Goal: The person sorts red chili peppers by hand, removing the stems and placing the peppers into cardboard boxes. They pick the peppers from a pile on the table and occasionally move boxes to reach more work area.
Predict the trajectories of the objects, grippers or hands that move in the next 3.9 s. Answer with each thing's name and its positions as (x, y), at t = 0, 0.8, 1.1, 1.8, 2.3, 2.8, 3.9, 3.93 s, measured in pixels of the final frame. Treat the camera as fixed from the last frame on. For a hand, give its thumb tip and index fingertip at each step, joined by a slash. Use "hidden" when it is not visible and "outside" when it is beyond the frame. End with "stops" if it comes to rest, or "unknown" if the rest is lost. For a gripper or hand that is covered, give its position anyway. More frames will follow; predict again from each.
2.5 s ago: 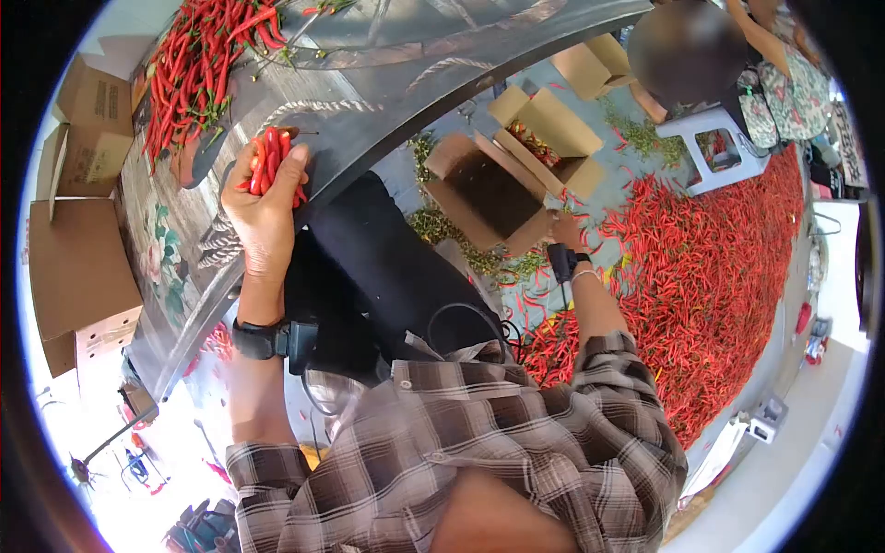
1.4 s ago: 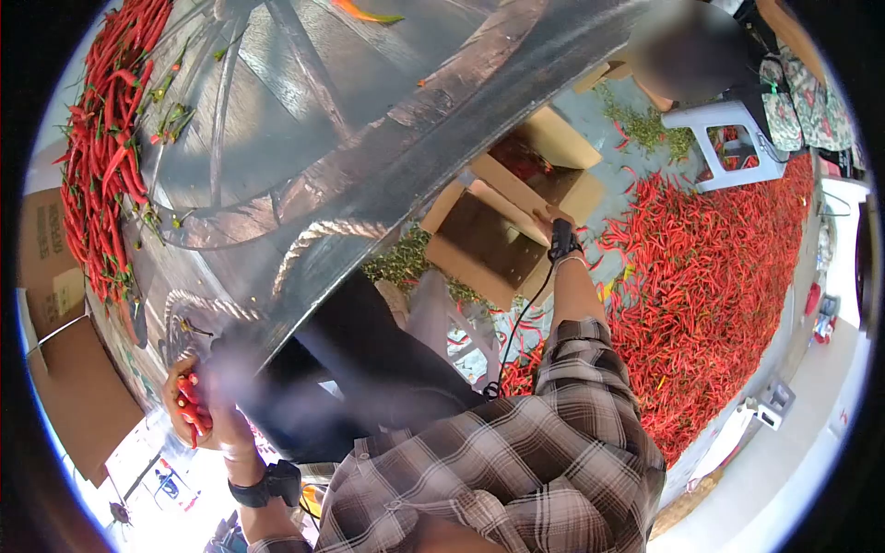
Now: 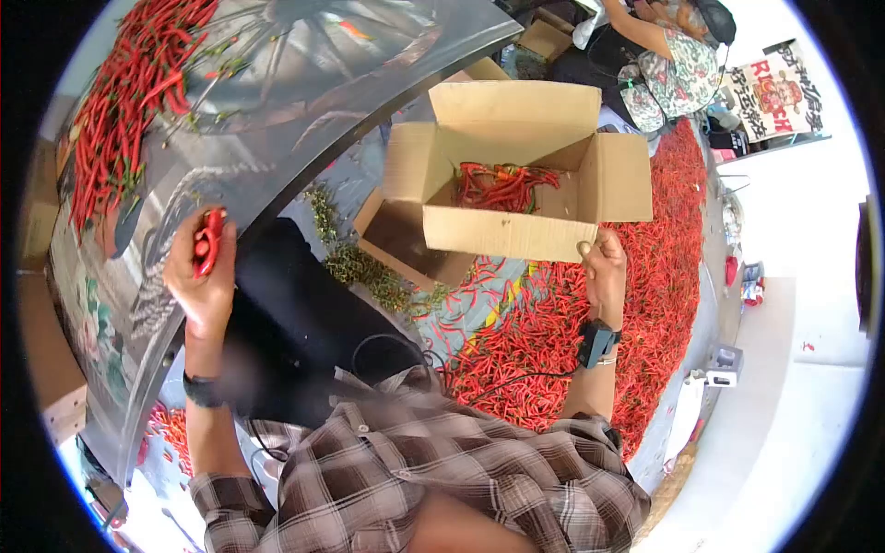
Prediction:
open cardboard box with a few chilies: (514, 173) (447, 270) (439, 293) (455, 319) (451, 312) (464, 314) (451, 315) (450, 314)
handful of destemmed red chilies: (207, 241) (413, 336) (419, 340) (425, 369) stops
left hand: (224, 224)/(208, 207) (407, 340)/(413, 328) (404, 342)/(405, 338) (404, 366)/(405, 363) stops
right hand: (582, 243)/(588, 236) (538, 324)/(542, 315) (531, 335)/(533, 332) (432, 305)/(432, 297) (415, 293)/(418, 288) (479, 314)/(469, 304) (463, 297)/(450, 283) (461, 295)/(448, 282)

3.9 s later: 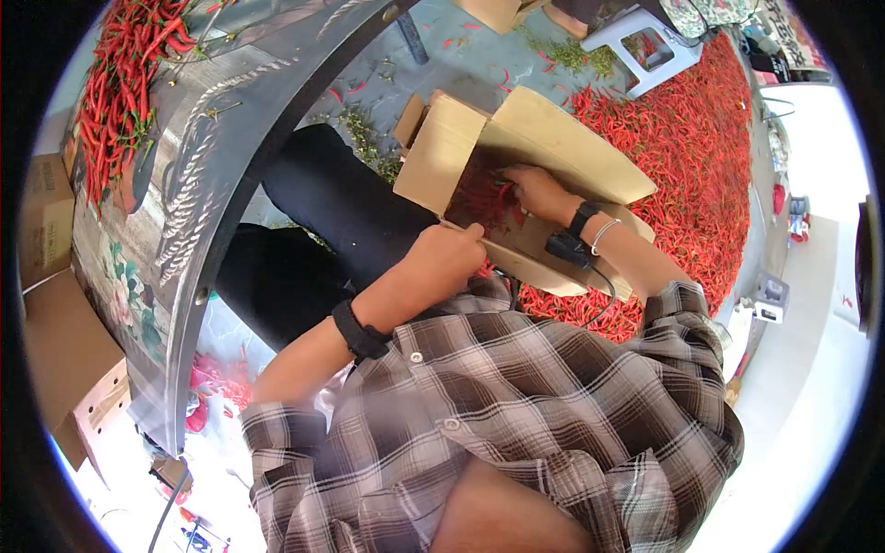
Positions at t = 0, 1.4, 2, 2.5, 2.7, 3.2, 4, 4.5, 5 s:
open cardboard box with a few chilies: (516, 191) (515, 173) (455, 69) (463, 63) (479, 83) (484, 63) (514, 22) (497, 83) (467, 74)
handful of destemmed red chilies: (484, 268) (483, 244) (437, 122) (441, 130) (467, 154) (476, 143) (235, 125) (242, 123) (245, 115)
small chili scraps with green stems: hidden (598, 187) (589, 192) (534, 139) hidden hidden hidden hidden hidden
left hand: (460, 266)/(461, 262) (462, 243)/(462, 240) (428, 125)/(424, 120) (432, 131)/(431, 128) (453, 157)/(448, 153) (469, 157)/(469, 135) (265, 100)/(253, 98) (283, 101)/(267, 104) (280, 90)/(267, 82)
right hand: (518, 191)/(502, 178) (591, 195)/(581, 191) (583, 197)/(574, 195) (547, 144)/(525, 142) (572, 140)/(542, 142) (589, 111)/(573, 106) (530, 51)/(525, 54) (499, 116)/(493, 122) (508, 121)/(500, 128)

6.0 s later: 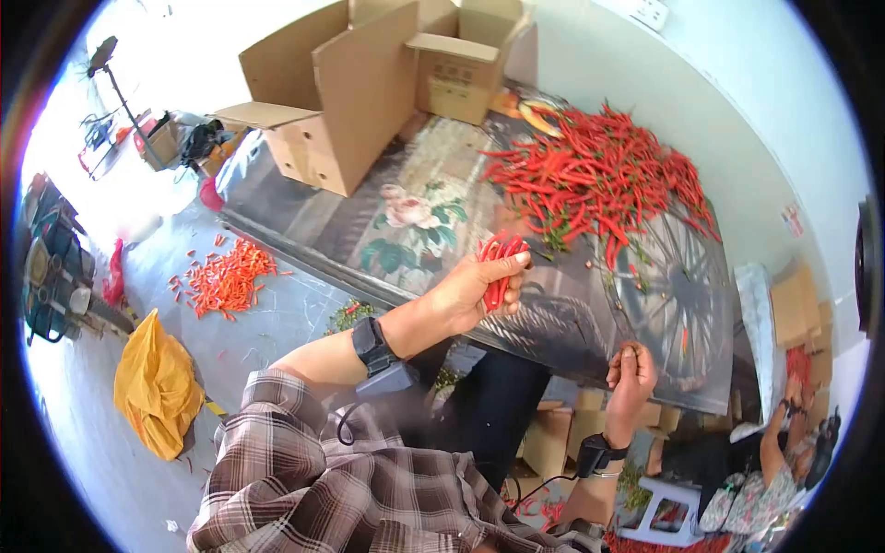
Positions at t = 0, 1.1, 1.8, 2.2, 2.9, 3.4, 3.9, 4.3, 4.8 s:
small bunch of long red chilies: hidden hidden hidden hidden (541, 207) (547, 225) (553, 219) stops
thin red chili: hidden hidden hidden hidden hidden hidden (537, 198) (533, 208) (528, 224)
left hand: (524, 254)/(526, 263) (504, 51)/(493, 22) (409, 148)/(409, 134) (405, 152)/(408, 138) (534, 199)/(532, 188) (504, 169)/(502, 159) (550, 186)/(542, 191) (552, 188)/(547, 193) (550, 196)/(544, 199)
right hand: (630, 349)/(621, 347) (619, 345)/(615, 339) (563, 276)/(554, 283) (516, 213)/(509, 225) (559, 200)/(539, 204) (563, 200)/(545, 206) (549, 204)/(539, 207) stops

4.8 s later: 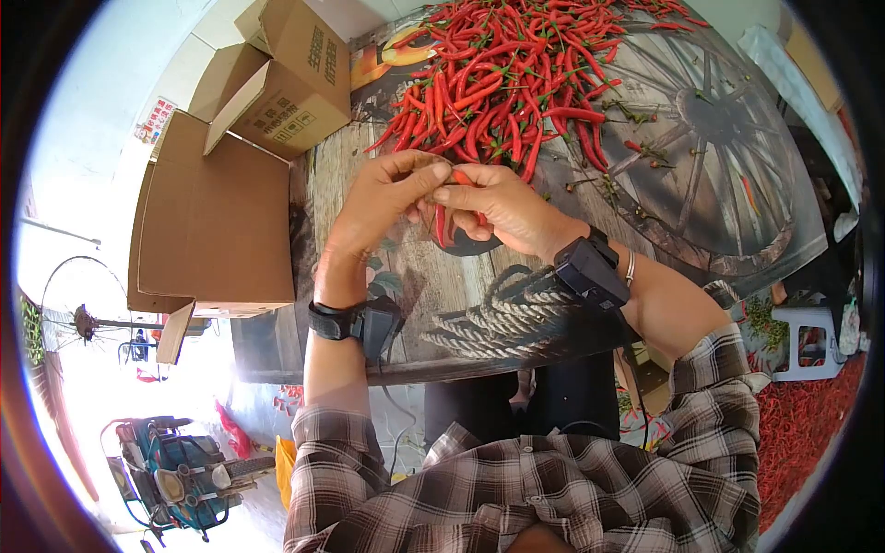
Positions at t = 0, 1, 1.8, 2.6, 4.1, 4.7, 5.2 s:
small bunch of long red chilies: (467, 191) (483, 186) (485, 196) (481, 221) (473, 194) (475, 194) (479, 190)
plump red chili: hidden (386, 132) (372, 133) (451, 215) (468, 199) (469, 198) (475, 192)
left hand: (440, 165)/(444, 166) (384, 147)/(381, 128) (375, 152)/(369, 155) (438, 171)/(445, 177) (401, 188)/(390, 168) (388, 185)/(379, 177) (368, 167)/(364, 165)
right hand: (442, 187)/(442, 197) (469, 153)/(445, 171) (459, 172)/(448, 182) (439, 205)/(439, 221) (465, 170)/(458, 192) (467, 161)/(455, 187) (464, 164)/(445, 181)

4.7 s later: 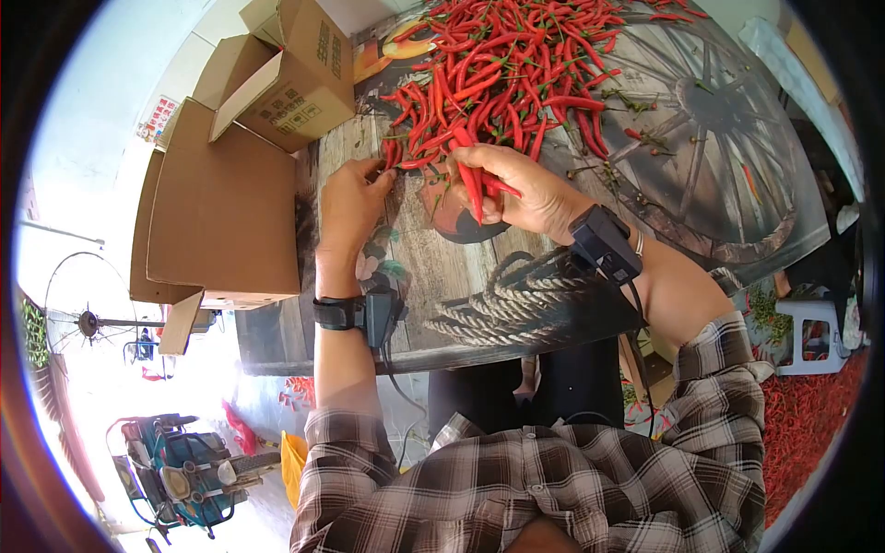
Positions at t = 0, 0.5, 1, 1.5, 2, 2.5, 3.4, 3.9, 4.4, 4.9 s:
small bunch of long red chilies: (476, 180) (480, 176) (486, 168) (476, 190) (480, 183) (485, 184) (472, 186) (461, 201) (431, 252) (440, 249)
left hand: (390, 175)/(381, 167) (371, 157)/(366, 156) (441, 179)/(439, 173) (431, 157)/(428, 165) (431, 155)/(416, 160) (321, 137)/(331, 127) (389, 175)/(376, 174) (313, 94)/(330, 90) (337, 95)/(352, 89) (409, 68)/(404, 65)
right hand: (467, 147)/(456, 174) (464, 150)/(447, 168) (466, 141)/(453, 152) (445, 184)/(452, 196) (452, 174)/(457, 188) (456, 167)/(458, 188) (454, 164)/(447, 184) (430, 209)/(434, 202) (412, 278)/(402, 252) (415, 270)/(418, 256)

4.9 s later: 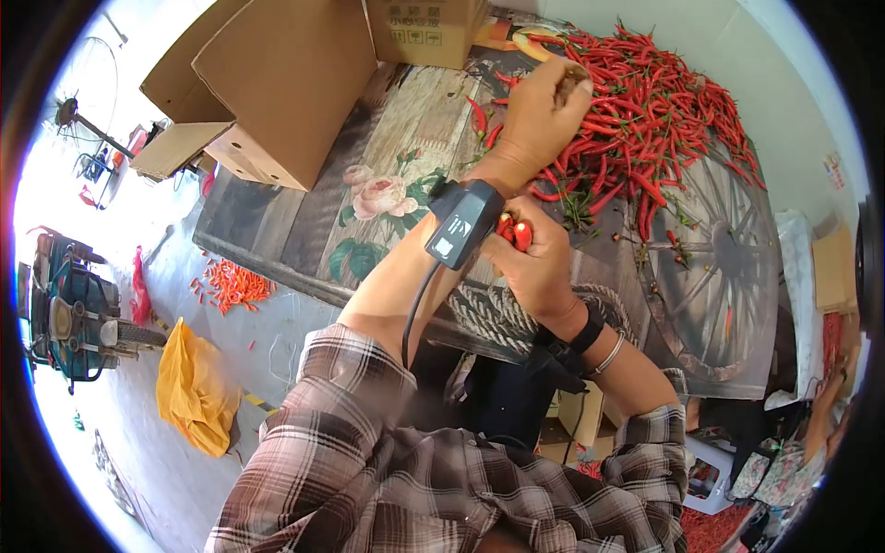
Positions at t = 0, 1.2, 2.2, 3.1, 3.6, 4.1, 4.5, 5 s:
small bunch of long red chilies: (514, 232) (559, 181) (570, 183) (565, 184) (564, 183) (573, 180) (573, 182) (566, 177)
short curved red chili: (501, 178) (501, 178) (501, 178) (501, 178) (501, 178) (503, 179) (484, 120) (518, 151)
left hand: (585, 80)/(577, 73) (482, 141)/(467, 130) (515, 166)/(512, 166) (490, 146)/(486, 137) (527, 169)/(524, 152) (510, 178)/(520, 165) (500, 140)/(505, 123) (540, 140)/(542, 146)
right hand: (480, 236)/(490, 227) (550, 147)/(536, 154) (549, 155)/(546, 156) (562, 149)/(549, 155) (547, 162)/(542, 160) (570, 146)/(561, 154) (568, 151)/(558, 152) (554, 165)/(544, 153)

